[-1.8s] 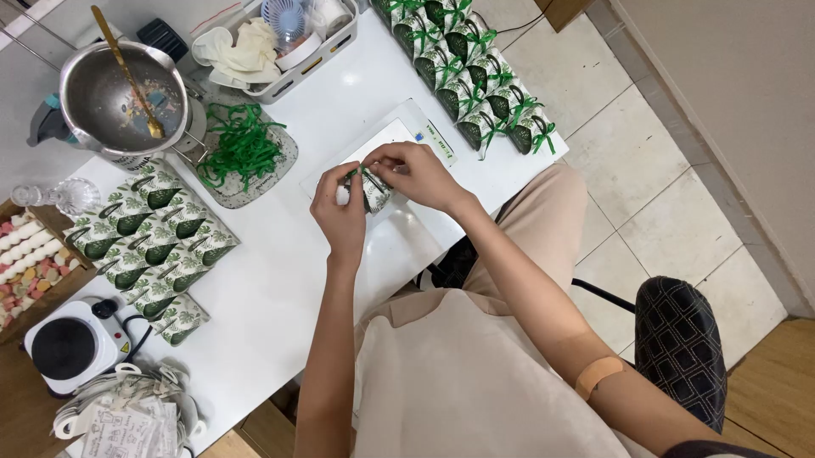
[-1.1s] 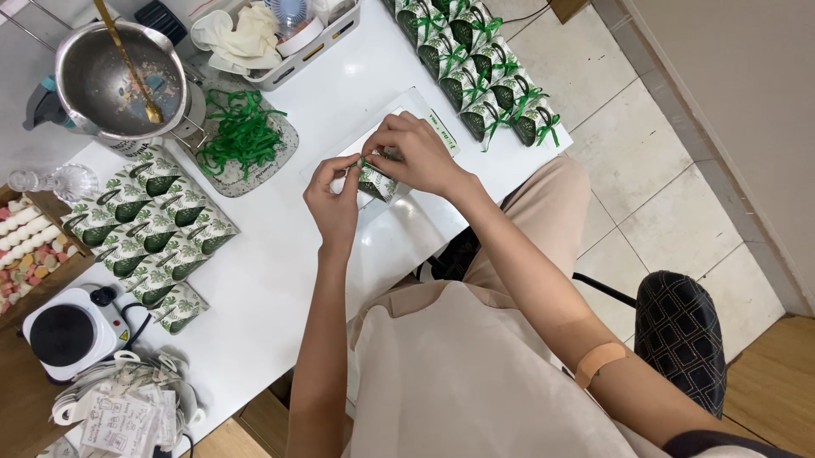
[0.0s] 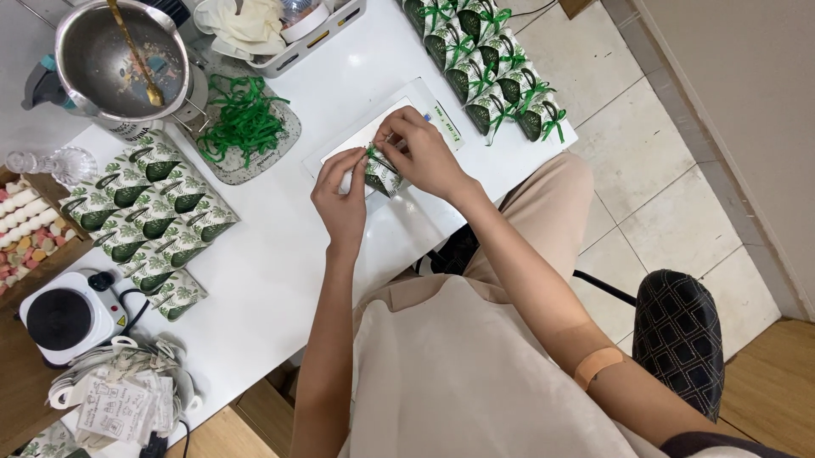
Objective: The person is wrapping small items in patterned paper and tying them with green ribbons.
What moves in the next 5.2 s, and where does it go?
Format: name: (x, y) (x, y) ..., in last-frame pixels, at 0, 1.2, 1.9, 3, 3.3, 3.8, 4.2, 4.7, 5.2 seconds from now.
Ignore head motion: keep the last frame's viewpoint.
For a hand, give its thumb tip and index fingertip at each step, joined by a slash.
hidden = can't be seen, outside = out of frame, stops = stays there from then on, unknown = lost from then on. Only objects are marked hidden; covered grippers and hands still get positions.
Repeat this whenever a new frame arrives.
leaf-patterned paper packet with green bow: (383, 173) (381, 174) (371, 154) (376, 152) stops
left hand: (363, 160)/(363, 149) (401, 198)/(341, 144) (391, 190)/(333, 135) (383, 176)/(368, 130) (383, 175)/(368, 129) (385, 177)/(368, 128) (392, 174)/(373, 130) (389, 163)/(386, 160) (387, 159)/(380, 142)
right hand: (380, 147)/(382, 142) (390, 192)/(404, 136) (400, 162)/(395, 150) (397, 163)/(396, 161) (398, 162)/(397, 160) (407, 164)/(405, 163) (403, 156)/(404, 154) (399, 172)/(395, 171) (397, 177)/(394, 177)

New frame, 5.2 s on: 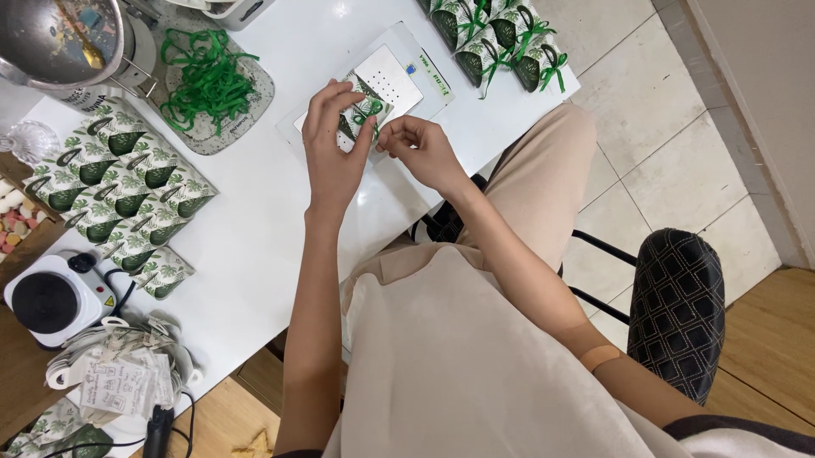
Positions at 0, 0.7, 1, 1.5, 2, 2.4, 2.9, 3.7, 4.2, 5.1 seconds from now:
left hand: (372, 119)/(362, 100) (372, 133)/(347, 110) (369, 130)/(356, 118) (364, 128)/(361, 130) (359, 128)/(357, 129) (375, 135)/(348, 108) (379, 133)/(354, 91) (366, 119)/(352, 97) (370, 125)/(353, 96) (385, 132)/(364, 95)
right hand: (386, 139)/(382, 139) (397, 131)/(384, 100) (385, 132)/(382, 116) (381, 115)/(383, 108) (378, 113)/(384, 110) (396, 98)/(388, 81) (382, 141)/(387, 122) (381, 127)/(383, 117) (375, 147)/(377, 136) (388, 117)/(392, 109)

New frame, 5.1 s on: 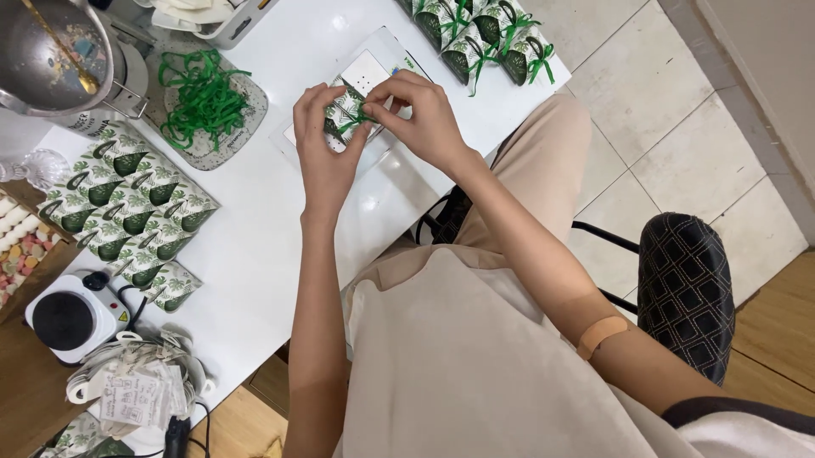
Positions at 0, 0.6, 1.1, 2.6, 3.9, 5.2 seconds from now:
leaf-patterned paper packet with green bow: (344, 112) (347, 117) (347, 118) (345, 117) (381, 121) (489, 93)
left hand: (367, 127)/(342, 92) (364, 124)/(347, 95) (362, 127)/(343, 94) (367, 138)/(344, 97) (406, 150)/(353, 105) (431, 206)/(413, 160)
right hand: (368, 112)/(371, 103) (375, 132)/(377, 127) (366, 143)/(366, 139) (364, 111)/(364, 102) (385, 164)/(412, 98) (483, 119)/(533, 93)

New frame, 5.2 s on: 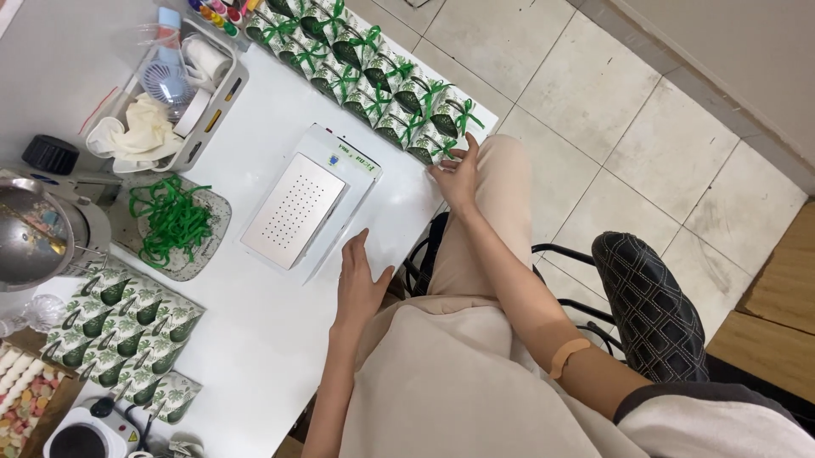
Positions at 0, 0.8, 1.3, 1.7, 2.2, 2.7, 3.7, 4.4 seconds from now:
leaf-patterned paper packet with green bow: (428, 144) (410, 163) stops
left hand: (391, 268)/(364, 230) (393, 279)/(361, 243) (275, 301)/(269, 291) (195, 243)/(181, 242) (195, 257)/(197, 254) (105, 301)/(92, 291) (216, 331)/(209, 324) (200, 368)/(142, 401)
right hand: (430, 167)/(469, 132) (457, 97)/(469, 87) (394, 151)/(401, 132) (244, 273)/(228, 245) (252, 268)/(241, 240) (265, 261)/(252, 232) (241, 310)/(247, 309) (225, 295)/(231, 294)

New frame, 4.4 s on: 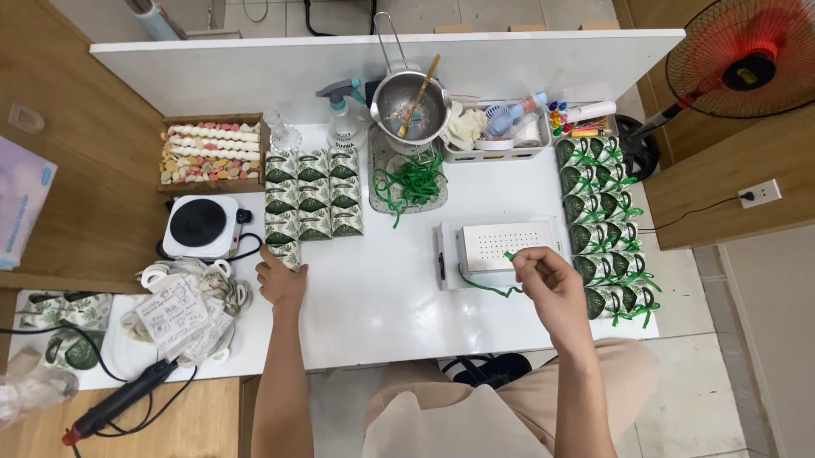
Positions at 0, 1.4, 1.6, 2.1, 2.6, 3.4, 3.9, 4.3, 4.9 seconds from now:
leaf-patterned paper packet: (284, 256) (505, 248) (504, 247) (499, 247) (498, 247) (499, 250) (503, 253) (511, 252) (511, 252)
green ribbon strip: (490, 288) (518, 290) (511, 287) (519, 287) (501, 288) (517, 290) (514, 292) (519, 258) (502, 250)
left hand: (308, 269)/(259, 247) (508, 282)/(500, 220) (505, 265)/(501, 224) (577, 352)/(579, 338) outside (508, 266)/(501, 242) (503, 251)/(500, 246) (461, 233)/(458, 237) (421, 217)/(425, 222)
right hand: (518, 263)/(514, 265) (531, 248)/(529, 243) (522, 246)/(521, 239) (516, 246)/(515, 238) (515, 246)/(516, 227) (515, 250)/(515, 236) (516, 251)/(516, 237) (547, 277)/(546, 268) (572, 290)/(569, 282)

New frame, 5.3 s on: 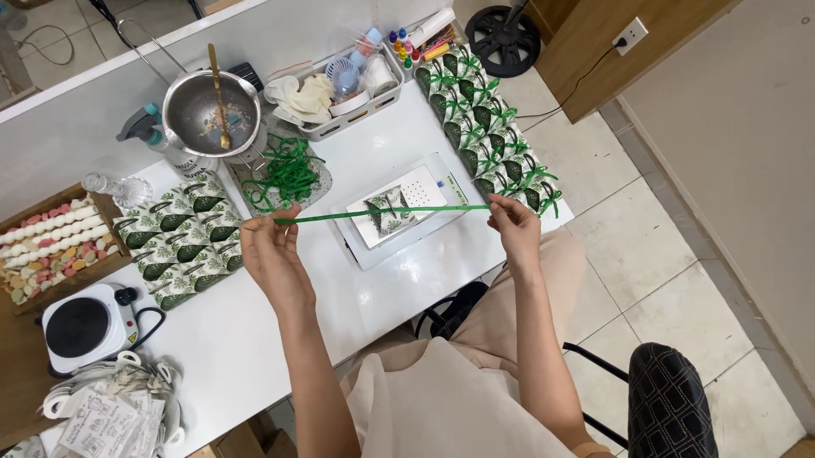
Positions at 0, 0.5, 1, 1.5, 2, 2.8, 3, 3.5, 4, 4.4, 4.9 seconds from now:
green ribbon strip: (386, 211) (406, 195) (418, 180) (411, 191) (412, 192) (396, 196) (409, 199) (409, 211) (403, 218) (394, 220) (396, 210)
left hand: (266, 220)/(271, 224) (391, 183)/(386, 173) (438, 174)/(434, 161) (413, 174)/(414, 167) (405, 182)/(410, 178) (400, 213)/(399, 206) (416, 220)/(417, 206) (369, 233)/(374, 232) (322, 239)/(324, 238) (307, 238)/(309, 239) (337, 230)/(310, 214)
right hand: (492, 205)/(489, 197) (454, 163)/(460, 148) (441, 168)/(440, 155) (425, 163)/(418, 161) (427, 184)/(425, 185) (424, 181)/(409, 176) (417, 191)/(401, 191) (444, 188)/(439, 193) (468, 188)/(466, 191) (475, 182)/(474, 183) (461, 175)/(469, 158)

